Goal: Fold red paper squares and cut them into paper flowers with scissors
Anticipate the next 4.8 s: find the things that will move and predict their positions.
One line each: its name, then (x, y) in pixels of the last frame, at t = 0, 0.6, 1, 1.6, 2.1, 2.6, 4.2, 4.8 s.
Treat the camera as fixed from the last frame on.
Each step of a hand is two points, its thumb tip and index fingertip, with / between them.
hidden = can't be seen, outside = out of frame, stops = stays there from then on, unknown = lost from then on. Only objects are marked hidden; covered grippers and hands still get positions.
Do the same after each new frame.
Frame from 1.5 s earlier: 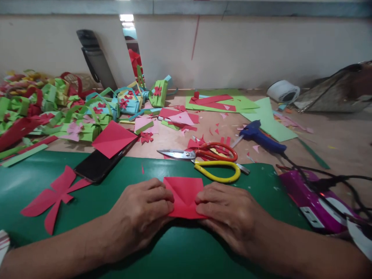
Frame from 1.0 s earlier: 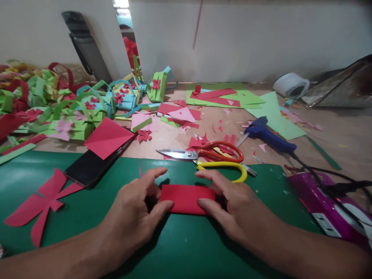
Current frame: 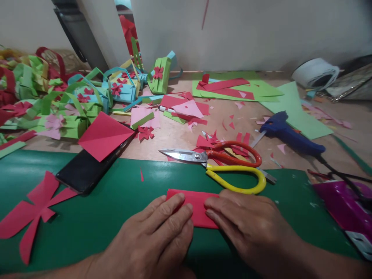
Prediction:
red paper square: (193, 208) (194, 207) (192, 187) (225, 217) (244, 234) (244, 235) (246, 231) (255, 221)
left hand: (190, 260)/(195, 227) (178, 214)/(172, 174) (171, 169)/(177, 178) (211, 165)/(208, 181) (231, 164)/(228, 179) (239, 169)/(232, 179) (237, 168)/(227, 186) (220, 175)/(223, 187)
right hand: (213, 205)/(206, 215) (219, 201)/(214, 202) (258, 254)/(226, 176) unknown

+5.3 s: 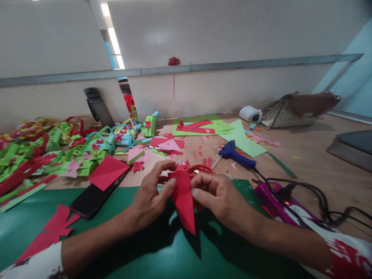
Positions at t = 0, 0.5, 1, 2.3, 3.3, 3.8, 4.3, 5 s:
red paper square: (184, 199) (182, 185) (190, 177) (190, 186) (188, 191) (192, 192) stops
left hand: (174, 176)/(178, 166) (179, 182)/(172, 181) (185, 186)/(185, 181) (175, 178)/(181, 161) (166, 161)/(173, 165) (174, 170)/(172, 187) (175, 171)/(171, 182) (185, 184)/(177, 174)
right hand: (189, 194)/(190, 199) (191, 181)/(192, 180) (196, 170)/(195, 170) (191, 176)/(189, 184) (189, 182)/(186, 187) (196, 176)/(190, 178) (187, 179)/(183, 191) (202, 184)/(197, 188)

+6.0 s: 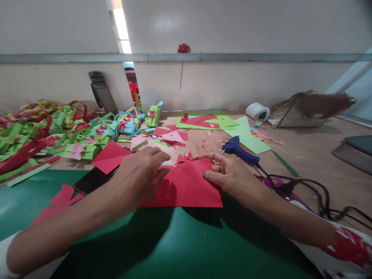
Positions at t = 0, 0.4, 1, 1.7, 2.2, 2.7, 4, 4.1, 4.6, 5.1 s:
red paper square: (181, 186) (177, 203) (158, 198) (170, 199) (170, 199) (170, 199) (167, 196) (166, 196) (166, 197) (163, 209)
yellow utility knife: hidden hidden (220, 178) (220, 178) (221, 164) (222, 152) (211, 185) (210, 186) (214, 201) (209, 215)
left hand: (166, 170)/(168, 166) (182, 217)/(186, 189) (158, 197)/(151, 165) (165, 205)/(172, 210) (168, 205)/(175, 210) (169, 204)/(176, 210) (164, 209)/(168, 172) (164, 209)/(168, 172) (164, 207)/(167, 172) (164, 197)/(172, 190)
right hand: (206, 174)/(198, 159) (186, 191)/(183, 168) (182, 242)/(176, 230) (217, 169)/(217, 174) (219, 177)/(217, 170) (228, 161)/(228, 153) (223, 187)/(219, 192) (223, 188)/(219, 193) (224, 199)/(222, 211) (220, 210)/(213, 218)

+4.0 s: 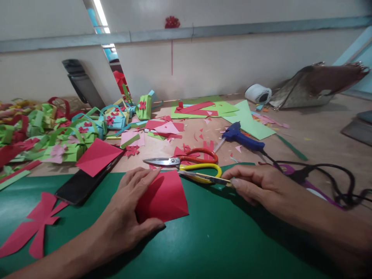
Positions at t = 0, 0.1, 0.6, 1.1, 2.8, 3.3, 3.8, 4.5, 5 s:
red paper square: (162, 197) (162, 197) (162, 198) (159, 210) (155, 204) (157, 203) (157, 202) (157, 205) (157, 207)
yellow utility knife: (212, 179) (212, 180) (216, 198) (212, 213) hidden (195, 224) (180, 227) (169, 248) (226, 160)
left hand: (160, 211)/(161, 169) (161, 211)/(161, 169) (161, 209)/(161, 169) (159, 198)/(169, 188) (165, 190)/(164, 191) stops
right hand: (226, 181)/(221, 186) (227, 181)/(222, 187) (229, 194)/(227, 208) (224, 207)/(217, 217) unknown

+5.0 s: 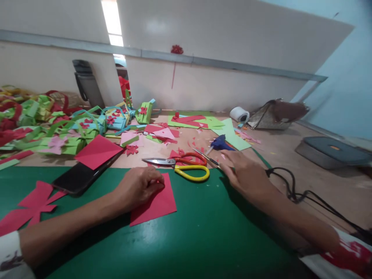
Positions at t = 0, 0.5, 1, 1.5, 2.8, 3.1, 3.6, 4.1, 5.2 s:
red paper square: (153, 200) (152, 199) (154, 192) (166, 200) (166, 194) stops
left hand: (161, 183)/(161, 188) (155, 182)/(156, 191) (155, 213)/(152, 212) (148, 208)/(165, 201) (153, 192)/(155, 172) (153, 192)/(154, 169) (149, 192)/(155, 194) (159, 216)/(172, 205) (157, 221)/(171, 205)
right hand: (221, 161)/(217, 155) (177, 215)/(168, 205) (176, 200)/(168, 201) (183, 201)/(174, 201) (183, 190)/(173, 176) (180, 190)/(181, 199) (180, 191)/(175, 198) (179, 190)/(175, 197) (182, 189)/(178, 199)

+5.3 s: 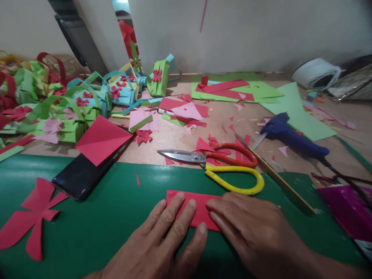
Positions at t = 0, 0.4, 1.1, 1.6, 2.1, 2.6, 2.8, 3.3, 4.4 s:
red paper square: (194, 211) (193, 211) (192, 211) (193, 210) (194, 211) (193, 211) (195, 210) (195, 205) (225, 210)
left hand: (182, 251)/(202, 230) (182, 254)/(202, 234) (189, 253)/(206, 230) outside/(187, 225) outside/(179, 230) outside/(163, 231) (188, 262)/(191, 231) (205, 242)/(204, 233) (263, 231)/(263, 233)
right hand: (219, 210)/(212, 223) (219, 212)/(212, 214) (218, 245)/(208, 222) outside/(196, 229) (234, 276)/(218, 236) outside/(223, 240) outside/(222, 243) (239, 244)/(224, 233) unknown

